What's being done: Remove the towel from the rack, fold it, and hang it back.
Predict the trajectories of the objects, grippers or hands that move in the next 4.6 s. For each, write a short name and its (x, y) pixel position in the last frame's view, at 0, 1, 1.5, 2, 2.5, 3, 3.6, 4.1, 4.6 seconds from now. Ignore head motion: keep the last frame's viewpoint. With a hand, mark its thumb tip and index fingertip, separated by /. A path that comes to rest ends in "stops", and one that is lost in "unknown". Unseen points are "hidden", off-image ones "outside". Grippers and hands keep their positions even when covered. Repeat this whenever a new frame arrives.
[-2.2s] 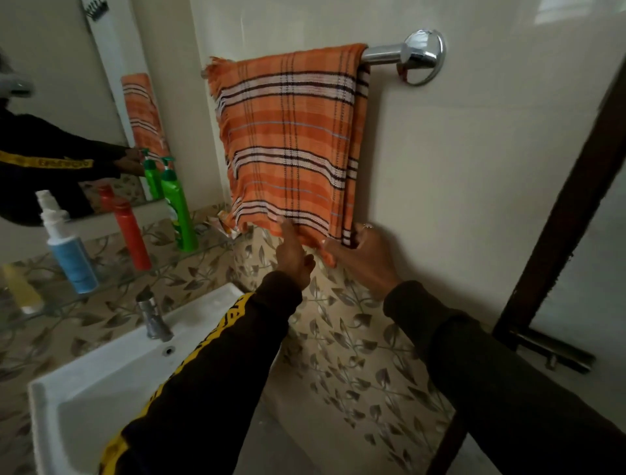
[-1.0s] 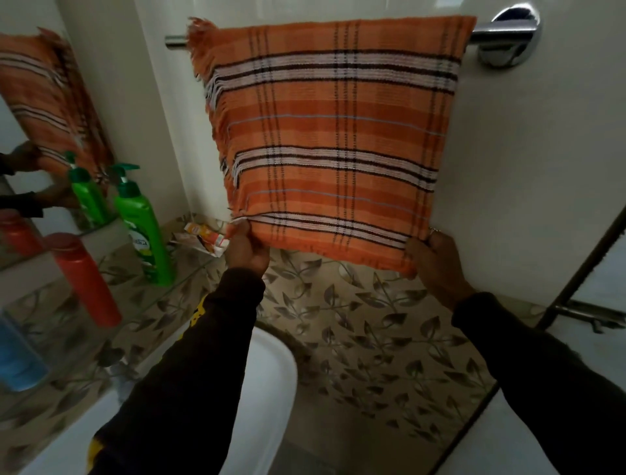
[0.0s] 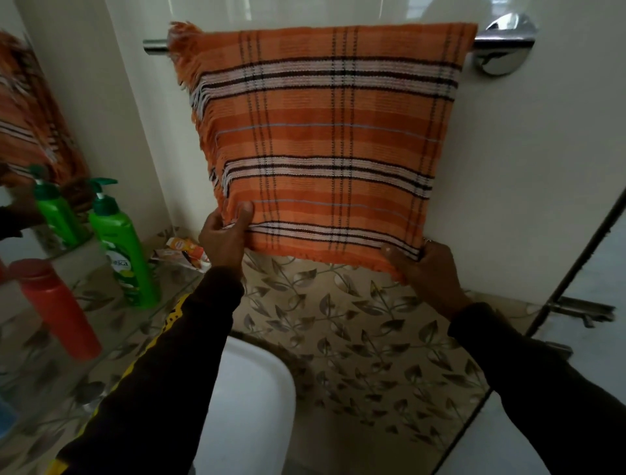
orange plaid towel: (326, 147) (325, 149) (329, 149) (317, 157) (319, 151) (319, 150) (328, 164) stops
left hand: (251, 205)/(239, 207) (241, 205)/(230, 201) (255, 127)/(207, 93) (277, 34)/(274, 38) (273, 46)/(235, 57) (260, 58)/(219, 57) (273, 82)/(245, 18) (316, 139)/(290, 71) (313, 214)/(272, 153)
right hand: (385, 247)/(390, 253) (395, 269)/(395, 260) (377, 156)/(419, 115) (289, 29)/(300, 28) (323, 50)/(395, 56) (351, 56)/(428, 50) (348, 71)/outside (346, 115)/(386, 27) (321, 206)/(338, 119)

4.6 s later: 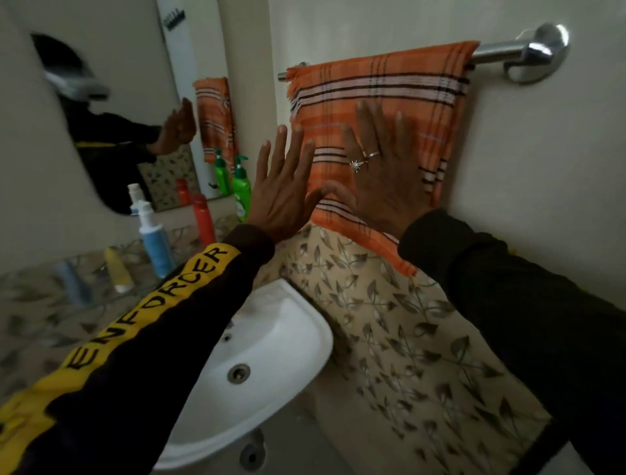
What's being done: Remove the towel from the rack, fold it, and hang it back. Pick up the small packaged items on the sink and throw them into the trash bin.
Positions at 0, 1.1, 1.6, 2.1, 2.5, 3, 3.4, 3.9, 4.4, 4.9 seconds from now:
left hand: (328, 186)/(309, 141) (218, 227)/(189, 193) (210, 229)/(182, 197) (200, 232)/(162, 200) (190, 231)/(156, 198) (214, 228)/(207, 210) (253, 225)/(252, 222) (275, 221)/(275, 228) (278, 229)/(285, 231) (278, 235)/(280, 239)
right hand: (328, 178)/(350, 119) (233, 223)/(248, 180) (227, 223)/(236, 180) (220, 230)/(229, 188) (209, 221)/(221, 182) (239, 214)/(251, 186) (273, 198)/(285, 183) (299, 211)/(299, 217) (295, 217)/(299, 220) (296, 223)/(298, 223)

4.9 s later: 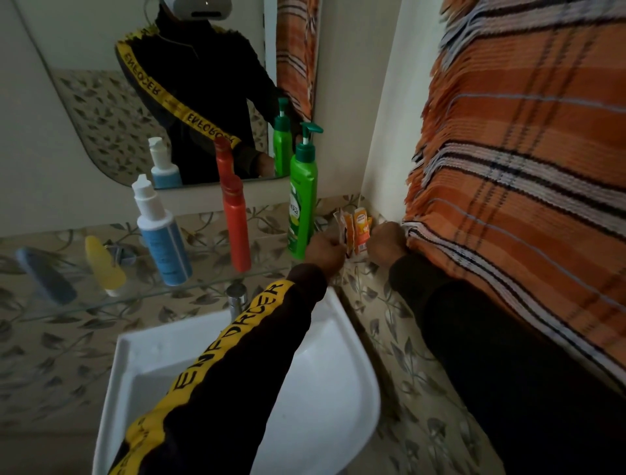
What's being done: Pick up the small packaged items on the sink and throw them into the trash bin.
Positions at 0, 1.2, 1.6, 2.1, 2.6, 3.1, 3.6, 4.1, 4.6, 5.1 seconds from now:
bunch of small orange and white packets: (355, 231) (325, 276) (330, 300) (259, 387) outside outside outside outside hidden outside
left hand: (341, 252)/(343, 257) (303, 306)/(311, 305) (304, 317)/(314, 341) (243, 415)/(242, 434) outside outside outside outside unknown
right hand: (373, 238)/(374, 236) (338, 297)/(333, 300) (344, 322)/(341, 326) (285, 415)/(278, 386) outside outside outside outside unknown

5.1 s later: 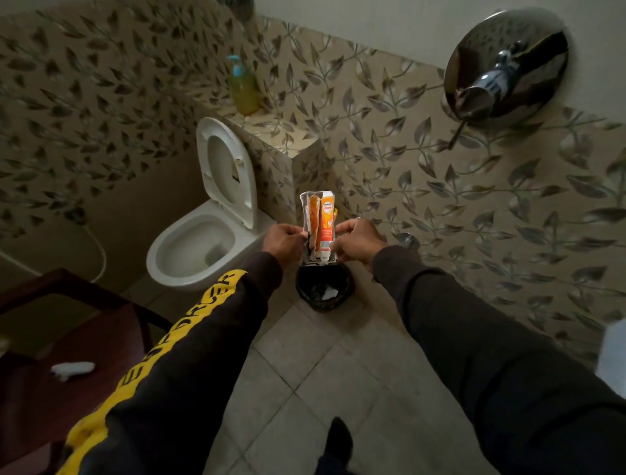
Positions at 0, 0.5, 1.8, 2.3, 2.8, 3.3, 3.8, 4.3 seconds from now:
bunch of small orange and white packets: (319, 227) (310, 213) (319, 211) (318, 233) (320, 265) (321, 279) (323, 284) (325, 284)
left hand: (305, 231)/(310, 236) (299, 218)/(302, 221) (305, 216)/(311, 216) (305, 238)/(311, 239) (309, 268)/(312, 270) (315, 279)/(315, 284) (318, 289)/(316, 291) (320, 286)/(319, 287)
right hand: (334, 249)/(333, 236) (322, 232)/(322, 220) (321, 222)/(325, 217) (317, 240)/(322, 239) (316, 270)/(321, 269) (317, 284)/(322, 285) (322, 291)/(322, 292) (325, 292)/(324, 291)

